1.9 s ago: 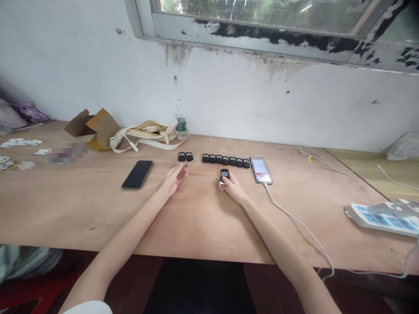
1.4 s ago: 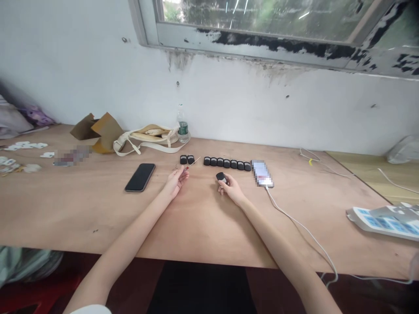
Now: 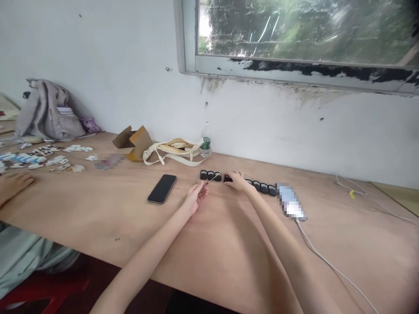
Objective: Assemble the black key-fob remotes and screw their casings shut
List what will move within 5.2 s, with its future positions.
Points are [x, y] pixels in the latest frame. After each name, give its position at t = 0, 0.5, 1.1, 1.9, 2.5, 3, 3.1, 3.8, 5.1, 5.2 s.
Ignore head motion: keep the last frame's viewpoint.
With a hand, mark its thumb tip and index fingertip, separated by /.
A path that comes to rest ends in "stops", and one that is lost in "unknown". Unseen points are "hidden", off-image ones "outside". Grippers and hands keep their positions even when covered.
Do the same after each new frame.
black key-fob remote: [227, 178] [231, 173] [237, 219] [235, 220] [236, 219] [237, 219] [237, 219] [239, 227] stops
small purple and red screwdriver: [206, 183] [204, 182] [183, 176] [182, 178] [183, 177] [193, 179] [197, 180] [227, 207] [223, 206] [223, 206]
left hand: [204, 181]/[203, 185] [203, 181]/[200, 185] [181, 170]/[180, 170] [180, 171]/[179, 172] [181, 172]/[180, 172] [191, 174]/[190, 173] [196, 175]/[194, 174] [225, 202]/[225, 199] [222, 196]/[220, 198] [222, 196]/[220, 198]
right hand: [225, 183]/[223, 175] [232, 173]/[230, 168] [236, 213]/[234, 207] [232, 224]/[230, 214] [233, 224]/[230, 214] [233, 224]/[234, 209] [234, 225]/[236, 207] [233, 235]/[234, 215] [240, 233]/[233, 219] [240, 233]/[233, 220]

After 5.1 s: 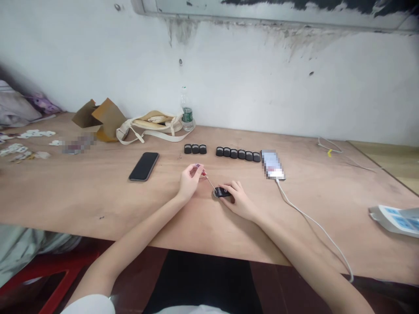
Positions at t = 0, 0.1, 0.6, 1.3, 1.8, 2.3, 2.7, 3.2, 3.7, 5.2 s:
left hand: [204, 166]/[203, 168] [203, 166]/[203, 168] [204, 165]/[203, 169] [202, 165]/[202, 169] [202, 164]/[202, 168] [203, 164]/[203, 168] [203, 164]/[203, 168] [203, 164]/[204, 168] [211, 173]/[211, 172] [209, 174]/[210, 169]
right hand: [223, 197]/[217, 186] [223, 197]/[217, 187] [223, 197]/[217, 187] [219, 193]/[219, 191] [220, 190]/[218, 194] [219, 190]/[218, 195] [220, 190]/[218, 195] [220, 190]/[218, 194] [222, 189]/[220, 194] [217, 197]/[217, 189]

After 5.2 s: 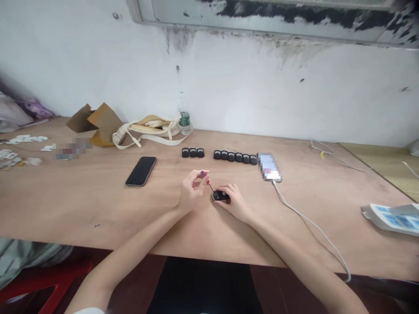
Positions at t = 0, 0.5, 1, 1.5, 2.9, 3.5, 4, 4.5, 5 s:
left hand: [208, 178]/[208, 173] [209, 179]/[210, 174] [211, 180]/[212, 175] [211, 180]/[211, 175] [216, 180]/[220, 172] [221, 180]/[220, 177] [220, 180]/[223, 176] [220, 179]/[223, 173] [217, 176]/[218, 168]

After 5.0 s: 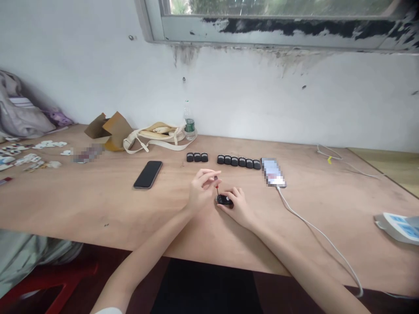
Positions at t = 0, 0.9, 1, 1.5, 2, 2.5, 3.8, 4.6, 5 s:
left hand: [220, 181]/[220, 172] [224, 186]/[225, 180] [223, 185]/[223, 179] [223, 184]/[223, 180] [224, 185]/[223, 181] [225, 186]/[225, 180] [228, 189]/[228, 182] [225, 187]/[225, 180] [222, 182]/[222, 174]

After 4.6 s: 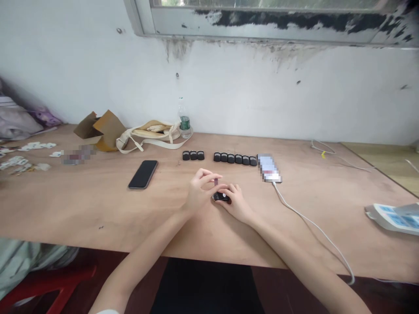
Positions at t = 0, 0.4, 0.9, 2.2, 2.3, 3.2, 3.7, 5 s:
small purple and red screwdriver: [216, 185] [215, 184] [214, 184] [216, 184] [216, 183] [216, 182] [216, 182] [189, 170]
left hand: [222, 184]/[221, 178] [218, 179]/[218, 171] [217, 181]/[221, 179] [223, 186]/[220, 182] [223, 182]/[221, 179] [223, 178]/[221, 176] [222, 179]/[219, 177] [193, 165]/[184, 168]

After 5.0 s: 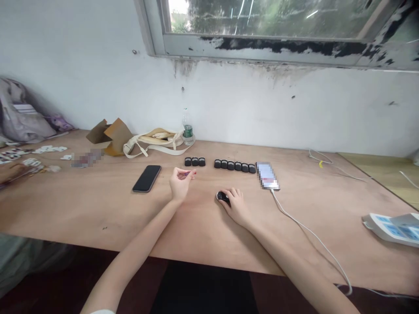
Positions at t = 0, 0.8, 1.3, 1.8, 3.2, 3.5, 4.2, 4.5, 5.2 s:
black key-fob remote: [223, 198] [230, 193] [230, 192] [231, 191] [229, 193] [229, 193] [229, 193] stops
small purple and red screwdriver: [191, 174] [171, 170] [172, 174] stops
left hand: [195, 170]/[186, 173] [171, 175]/[173, 176] [195, 179]/[198, 179] [201, 184]/[204, 184] stops
right hand: [222, 199]/[220, 193] [232, 185]/[226, 192] [232, 187]/[231, 193] [230, 189]/[230, 190] [229, 189]/[229, 194] [227, 191]/[229, 195] [228, 193]/[229, 194] [229, 192]/[228, 195] [223, 193]/[226, 198]

